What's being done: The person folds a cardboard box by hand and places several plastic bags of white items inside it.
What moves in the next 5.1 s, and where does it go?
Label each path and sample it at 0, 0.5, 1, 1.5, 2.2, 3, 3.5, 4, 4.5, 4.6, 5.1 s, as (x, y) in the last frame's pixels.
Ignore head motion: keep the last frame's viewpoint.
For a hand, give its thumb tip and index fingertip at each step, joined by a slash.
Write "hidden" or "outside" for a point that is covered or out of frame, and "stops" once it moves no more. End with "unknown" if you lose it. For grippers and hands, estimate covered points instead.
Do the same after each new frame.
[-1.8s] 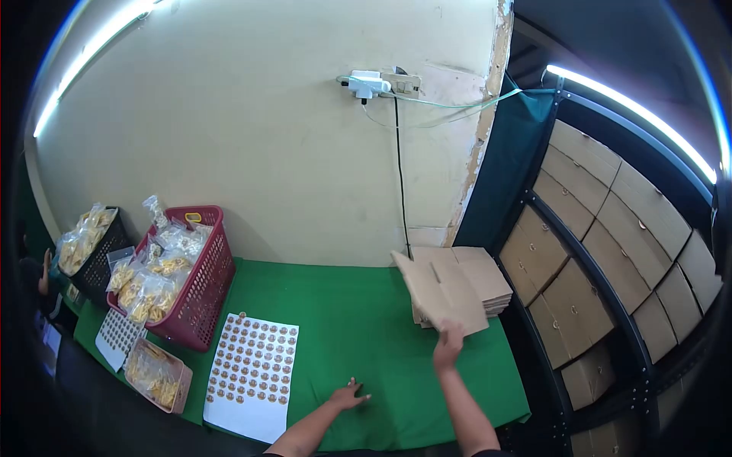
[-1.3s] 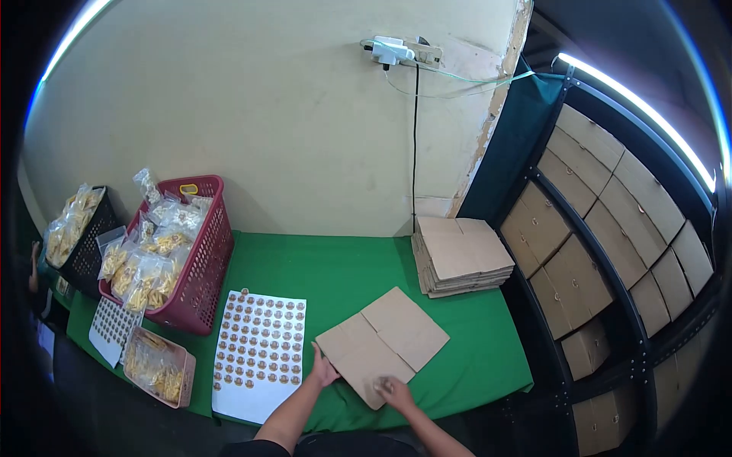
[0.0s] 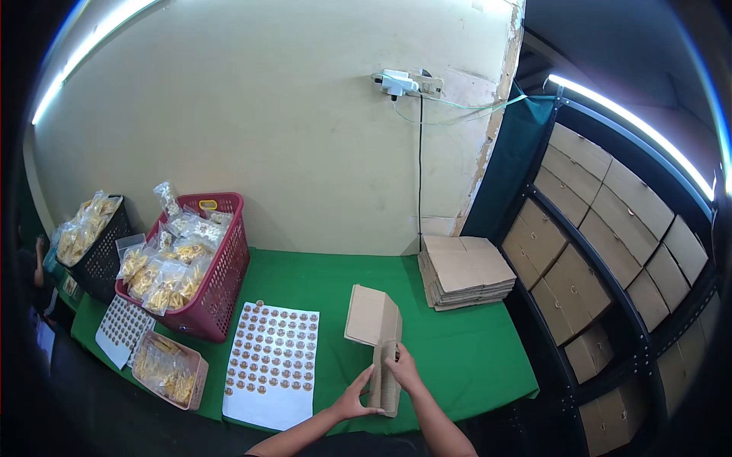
brown cardboard box: (380, 343) (374, 340) (375, 337) (373, 339) (361, 340) (391, 347) (410, 360) (416, 358) (411, 360) stops
left hand: (385, 411)/(374, 366) (362, 380)/(356, 367) (361, 387)/(369, 367) (326, 356)/(337, 340) (319, 344)/(309, 330) (372, 382)/(350, 348) (388, 339)/(378, 320) (394, 337)/(386, 325) (393, 339)/(383, 323) (392, 342)/(389, 335) (398, 367)/(396, 358)
right hand: (387, 358)/(391, 344) (406, 352)/(417, 327) (397, 361)/(417, 331) (397, 364)/(391, 357) (411, 383)/(416, 380) (422, 385)/(421, 381) (449, 386)/(445, 383) (445, 378)/(440, 366) (435, 372)/(438, 359) (432, 369)/(441, 351) (431, 369)/(438, 351)

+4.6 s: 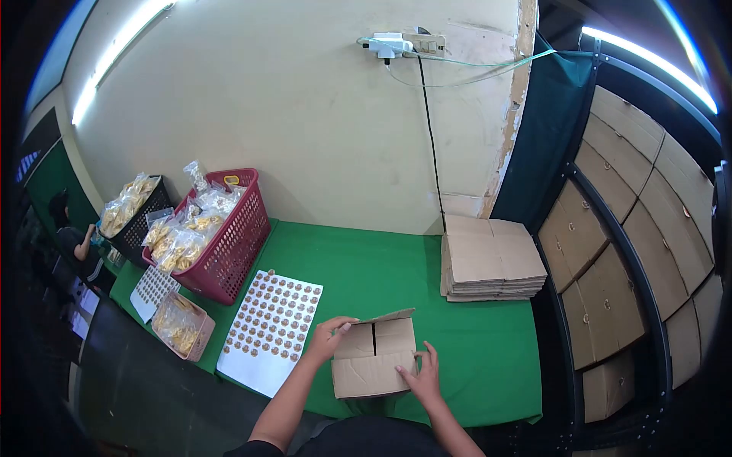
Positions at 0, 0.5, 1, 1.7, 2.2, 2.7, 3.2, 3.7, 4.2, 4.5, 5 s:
brown cardboard box: (373, 356) (375, 359) (376, 369) (376, 369) (394, 355) (383, 353) (380, 357) (369, 355) (353, 358) (359, 354) (365, 353)
left hand: (353, 330)/(354, 321) (355, 358)/(358, 348) (360, 362)/(350, 334) (355, 342)/(354, 330) (359, 344)/(358, 330) (354, 365)/(348, 342) (360, 367)/(349, 360) (326, 391)/(322, 383) (324, 401)/(320, 382) (343, 381)/(327, 331) (336, 378)/(343, 353)
right hand: (400, 370)/(417, 352) (397, 369)/(415, 350) (419, 414)/(418, 405) (389, 393)/(383, 375) (445, 364)/(448, 347) (426, 365)/(418, 342) (416, 385)/(415, 363) (414, 372)/(408, 358) (388, 372)/(386, 353) (397, 367)/(392, 348) (412, 354)/(407, 335)

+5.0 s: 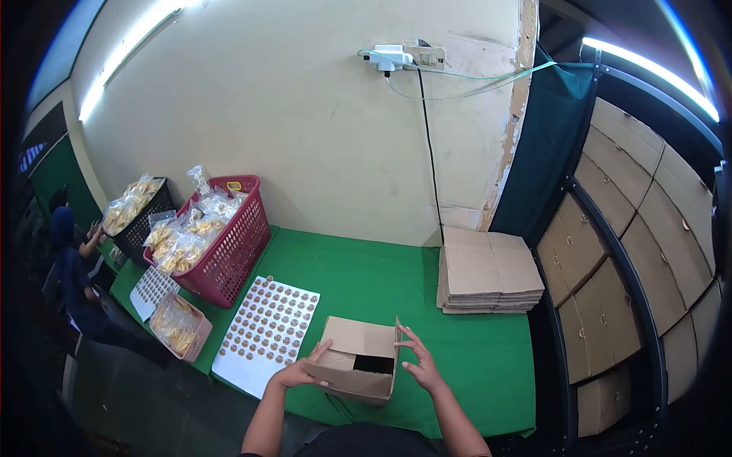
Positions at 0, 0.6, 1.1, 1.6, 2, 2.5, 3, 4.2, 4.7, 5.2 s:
brown cardboard box: (356, 361) (349, 367) (363, 366) (373, 357) (370, 373) (367, 366) (349, 372) (332, 354) (330, 361) (331, 364)
left hand: (326, 384)/(334, 360) (310, 399)/(318, 398) (331, 365)/(324, 342) (345, 375)/(334, 363) (365, 421)/(372, 406) (360, 348)/(361, 320) (340, 371)/(338, 350) (329, 354)/(324, 326) (325, 363)/(317, 336) (324, 364)/(315, 337)
right hand: (401, 364)/(397, 345) (359, 368)/(358, 343) (376, 373)/(407, 341) (383, 353)/(391, 313) (376, 350)/(362, 317) (438, 335)/(439, 328) (349, 361)/(358, 331) (334, 348)/(361, 329) (334, 354)/(358, 330) (337, 359)/(358, 333)

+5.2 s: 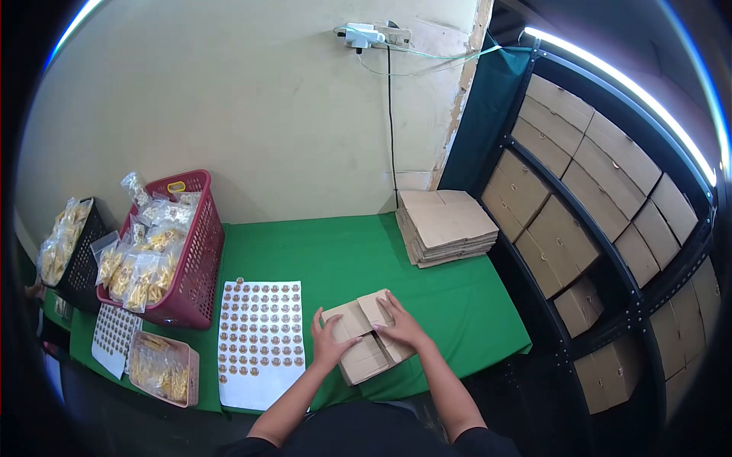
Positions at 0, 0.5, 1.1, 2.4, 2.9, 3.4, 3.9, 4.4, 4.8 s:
left hand: (360, 341)/(339, 318) (400, 359)/(392, 340) (406, 357)/(395, 326) (402, 365)/(393, 353) (402, 369)/(395, 358) (406, 354)/(400, 341) (388, 351)/(381, 327) (375, 346)/(359, 319) (348, 332)/(318, 317)
right hand: (374, 330)/(380, 299) (393, 316)/(390, 292) (407, 305)/(403, 283) (379, 320)/(381, 294) (380, 317)/(380, 292) (374, 321)/(367, 299) (387, 313)/(384, 289) (393, 327)/(399, 304) (388, 324)/(397, 302)

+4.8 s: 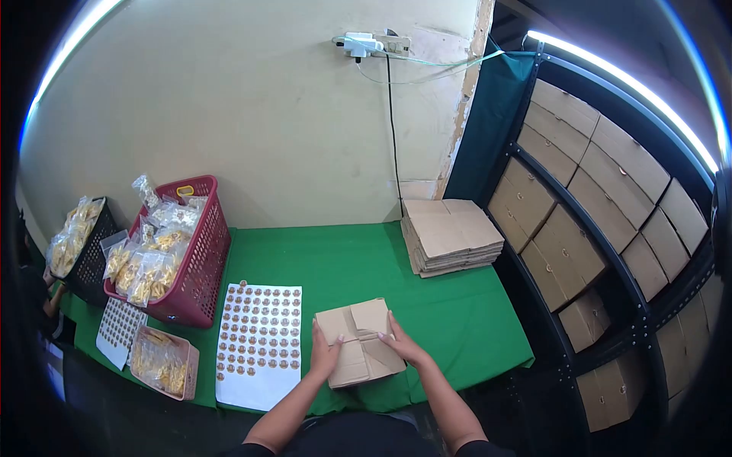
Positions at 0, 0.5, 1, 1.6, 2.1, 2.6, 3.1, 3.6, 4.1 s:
brown cardboard box: (359, 342) (360, 340) (377, 312) (383, 331) (381, 332) (374, 330) (365, 330) stops
left hand: (340, 338)/(312, 322) (341, 334)/(316, 315) (348, 318)/(325, 301) (346, 364)/(347, 355) (346, 353)/(335, 340) (359, 345)/(338, 333) (353, 364)/(331, 323) (358, 358)/(333, 323) (362, 359)/(336, 325)
right hand: (380, 333)/(391, 311) (375, 321)/(386, 298) (401, 308)/(407, 287) (432, 343)/(420, 339) (423, 332)/(420, 310) (396, 331)/(395, 313) (375, 313)/(379, 289) (380, 300)/(379, 295) (381, 297)/(380, 293)

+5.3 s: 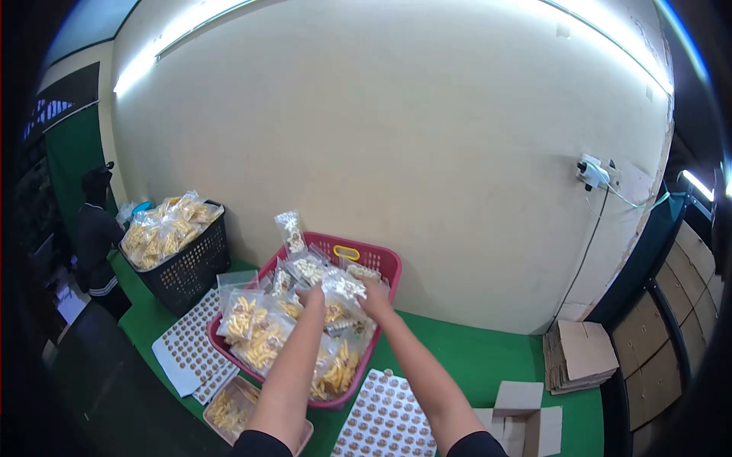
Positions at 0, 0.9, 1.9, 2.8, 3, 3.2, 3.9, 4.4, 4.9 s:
clear plastic bag of white items: (344, 288) (422, 299) (522, 446) (523, 443) (538, 439) (546, 438) (535, 442) (540, 428) (527, 438)
left hand: (321, 282)/(301, 287) (419, 289)/(414, 286) (524, 429)/(521, 429) (518, 427)/(517, 429) (537, 421)/(537, 422) (541, 419)/(534, 420) (532, 425)/(531, 428) (544, 422)/(533, 416) (525, 433)/(519, 432)
right hand: (356, 296)/(359, 275) (419, 315)/(424, 303) (533, 431)/(530, 428) (536, 424)/(534, 422) (544, 426)/(549, 417) (552, 422)/(548, 421) (544, 421)/(538, 426) (534, 436)/(537, 427) (531, 438)/(527, 437)

